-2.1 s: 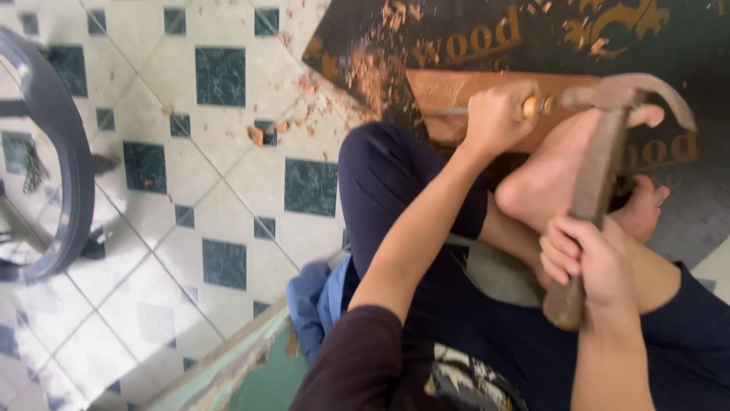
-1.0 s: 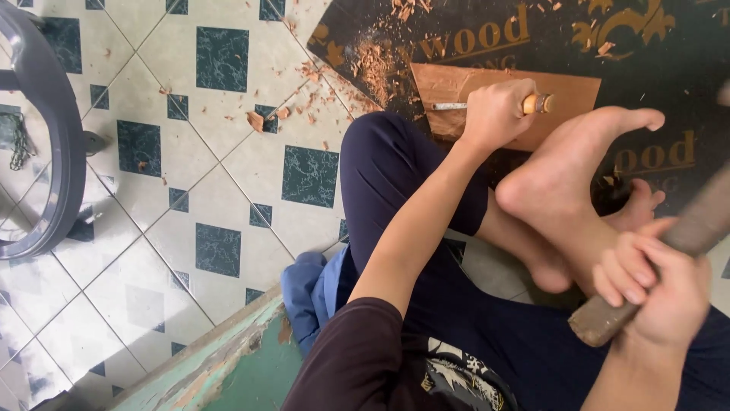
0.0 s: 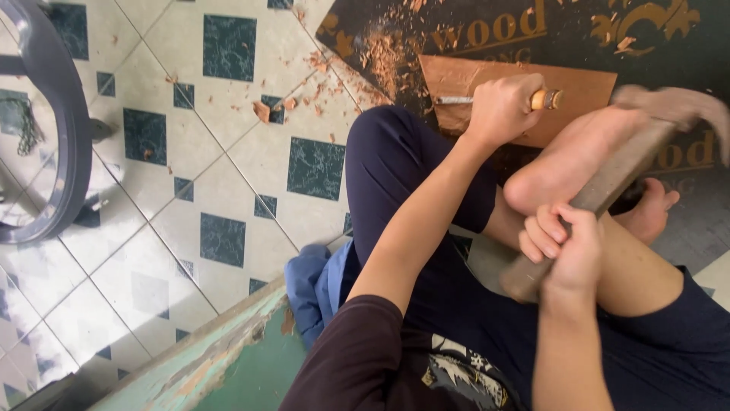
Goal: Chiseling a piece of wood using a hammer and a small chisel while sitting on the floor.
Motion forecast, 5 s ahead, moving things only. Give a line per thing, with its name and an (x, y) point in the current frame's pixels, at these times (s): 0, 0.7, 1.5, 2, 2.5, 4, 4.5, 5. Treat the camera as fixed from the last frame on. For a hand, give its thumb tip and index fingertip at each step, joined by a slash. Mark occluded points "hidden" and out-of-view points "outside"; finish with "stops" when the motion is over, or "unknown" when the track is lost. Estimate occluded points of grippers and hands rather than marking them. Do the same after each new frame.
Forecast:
claw hammer with wooden handle: (616, 174) (612, 169) (619, 171) (590, 161) (589, 161) (607, 177) (593, 161) (603, 189)
small chisel with orange handle: (500, 100) (486, 95) (507, 94) (504, 91) (497, 96) (498, 96) (483, 93) (493, 100)
left hand: (536, 94)/(528, 103) (519, 88)/(516, 96) (550, 86)/(531, 99) (538, 90)/(536, 93) (526, 98)/(520, 101) (527, 99)/(521, 103) (514, 98)/(511, 97) (519, 106)/(515, 105)
right hand: (557, 211)/(567, 231) (546, 220)/(549, 217) (559, 213)/(576, 237) (548, 199)/(562, 226) (550, 200)/(573, 224) (561, 220)/(577, 243) (546, 207)/(562, 233) (557, 232)/(571, 249)

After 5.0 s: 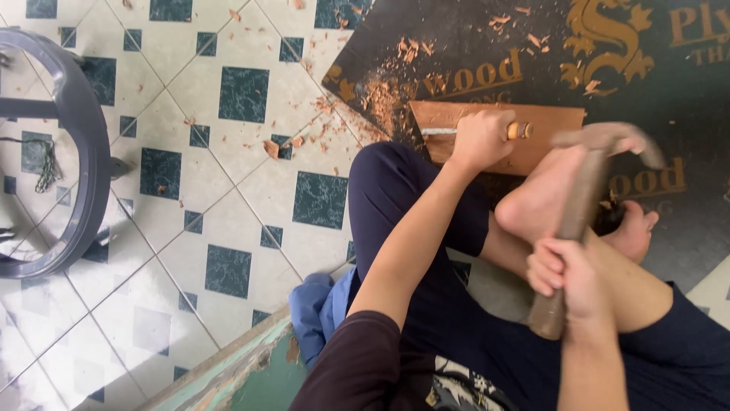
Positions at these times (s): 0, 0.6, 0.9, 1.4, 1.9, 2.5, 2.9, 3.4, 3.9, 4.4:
claw hammer with wooden handle: (581, 203) (606, 184) (641, 209) (638, 213) (634, 213) (616, 213) (618, 217) (616, 215) (565, 202) (585, 196)
small chisel with orange handle: (478, 131) (489, 135) (474, 129) (478, 130) (471, 133) (460, 131) (465, 132) (495, 142) (492, 138) (489, 131)
left hand: (502, 136)/(498, 135) (542, 136)/(516, 143) (505, 130)/(500, 133) (504, 133)/(499, 135) (503, 135)/(495, 139) (495, 131)/(483, 134) (493, 137)/(493, 137) (535, 150)/(518, 151) (528, 138)/(516, 143) (526, 126)/(512, 136)
right hand: (544, 244)/(559, 259) (559, 231)/(565, 227) (588, 252)/(591, 250) (588, 256)/(589, 259) (583, 256)/(584, 258) (569, 255)/(568, 255) (569, 257)/(569, 260) (568, 257)/(567, 257) (532, 230)/(538, 250) (542, 224)/(554, 248)

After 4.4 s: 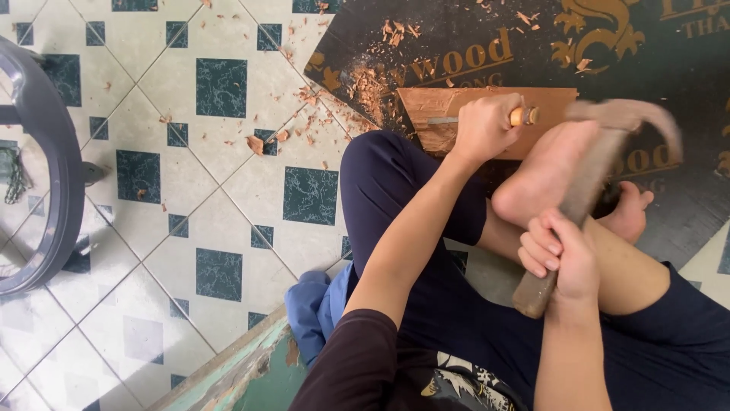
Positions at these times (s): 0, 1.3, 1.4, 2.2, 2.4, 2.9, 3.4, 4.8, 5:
claw hammer with wooden handle: (587, 183) (600, 173) (644, 174) (598, 155) (638, 154) (550, 163) (632, 170) (556, 185) (575, 179)
small chisel with orange handle: (484, 118) (474, 109) (473, 112) (469, 114) (469, 112) (465, 116) (477, 127) (467, 122) (462, 119)
left hand: (522, 111)/(507, 122) (501, 109)/(498, 113) (499, 109)/(496, 112) (497, 113)/(492, 114) (496, 112)/(493, 111) (502, 116)/(496, 112) (512, 122)/(506, 129) (497, 118)/(494, 121) (490, 116)/(486, 118)
right hand: (544, 213)/(557, 238) (561, 216)/(577, 238) (596, 216)/(598, 230) (556, 190)/(580, 213) (580, 190)/(592, 190) (519, 199)/(544, 224) (582, 209)/(594, 217) (519, 223)/(535, 240) (533, 223)/(547, 239)

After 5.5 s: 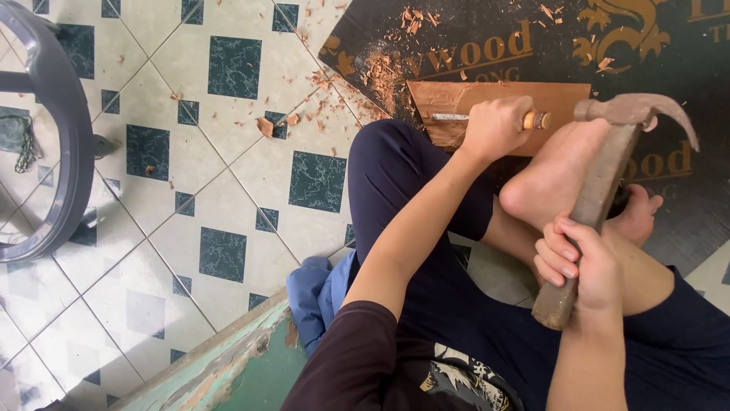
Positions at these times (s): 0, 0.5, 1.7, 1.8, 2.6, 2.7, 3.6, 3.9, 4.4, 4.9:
claw hammer with wooden handle: (600, 185) (657, 182) (654, 199) (655, 193) (616, 154) (655, 146) (594, 152) (587, 149) (637, 144) (577, 155)
small chisel with orange handle: (492, 119) (488, 114) (507, 111) (507, 109) (500, 104) (500, 101) (499, 100) (485, 107) (492, 106) (483, 103)
left hand: (526, 119)/(518, 122) (515, 113)/(513, 116) (538, 108)/(535, 113) (536, 107)/(532, 113) (528, 101)/(523, 102) (529, 101)/(524, 102) (525, 102)/(525, 100) (512, 106)/(508, 106) (523, 105)/(515, 109) (512, 105)/(509, 107)
right hand: (557, 224)/(572, 245) (598, 224)/(598, 236) (597, 236)/(608, 250) (602, 232)/(605, 235) (578, 193)/(595, 210) (603, 194)/(609, 199) (554, 190)/(578, 210) (558, 186)/(584, 211) (593, 190)/(599, 197) (546, 194)/(568, 215)

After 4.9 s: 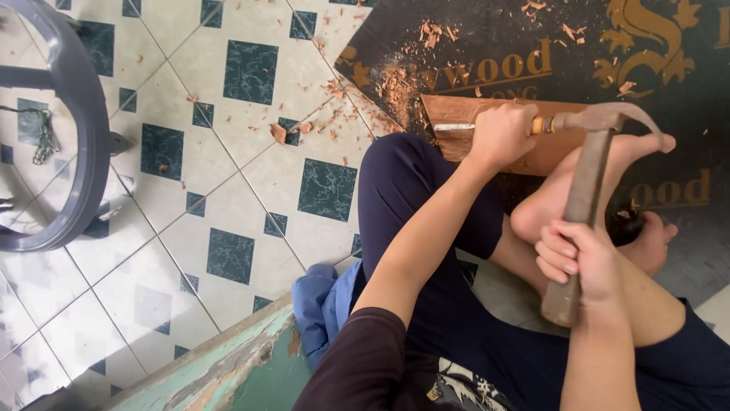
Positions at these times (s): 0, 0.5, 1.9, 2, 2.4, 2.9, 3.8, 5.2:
claw hammer with wooden handle: (586, 188) (571, 189) (629, 197) (595, 190) (624, 200) (612, 198) (652, 221) (597, 188)
small chisel with orange handle: (494, 126) (482, 129) (508, 128) (499, 126) (495, 128) (509, 130) (505, 132) (497, 126)
left hand: (523, 129)/(520, 131) (514, 134)/(510, 132) (533, 132)/(531, 131) (526, 131)/(523, 130) (522, 134)/(521, 132) (541, 132)/(533, 133) (538, 134)/(533, 135) (524, 125)/(518, 131)
right hand: (553, 224)/(575, 248) (539, 223)/(562, 253) (588, 235)/(594, 241) (562, 223)/(585, 247) (581, 236)/(599, 269) (568, 236)/(591, 262) (599, 258)/(610, 273) (560, 227)/(586, 255)

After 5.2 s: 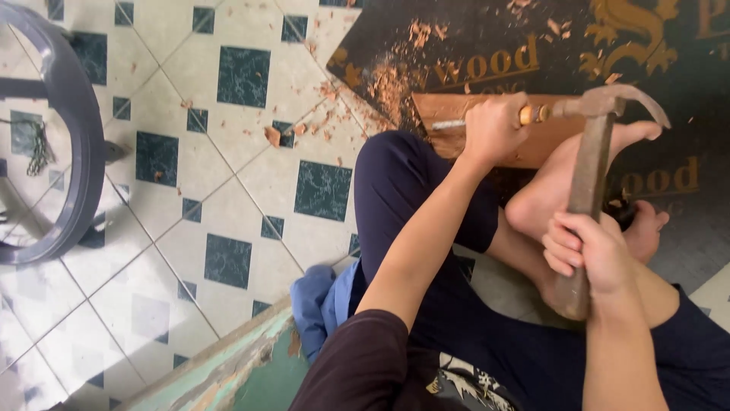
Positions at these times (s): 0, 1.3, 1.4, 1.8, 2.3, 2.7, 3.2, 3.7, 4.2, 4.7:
claw hammer with wooden handle: (590, 175) (602, 183) (605, 190) (588, 181) (590, 175) (568, 181) (566, 172) (576, 174) (646, 184) (646, 181)
small chisel with orange handle: (490, 119) (491, 125) (491, 124) (486, 123) (479, 126) (485, 126) (478, 125) (495, 137) (492, 141) (504, 135)
left hand: (518, 117)/(511, 123) (519, 128)/(515, 127) (518, 127)/(515, 127) (514, 125)/(511, 125) (510, 129)/(505, 126) (513, 130)/(509, 132) (507, 125)/(506, 125) (533, 139)/(523, 141) (522, 146)/(516, 146) (564, 136)/(535, 141)
right hand: (555, 214)/(580, 241) (565, 225)/(576, 235) (560, 228)/(572, 242) (556, 221)/(574, 238) (545, 221)/(570, 243) (535, 217)/(557, 240) (537, 206)/(565, 226) (547, 213)/(572, 237) (601, 226)/(603, 227) (604, 224)/(608, 228)

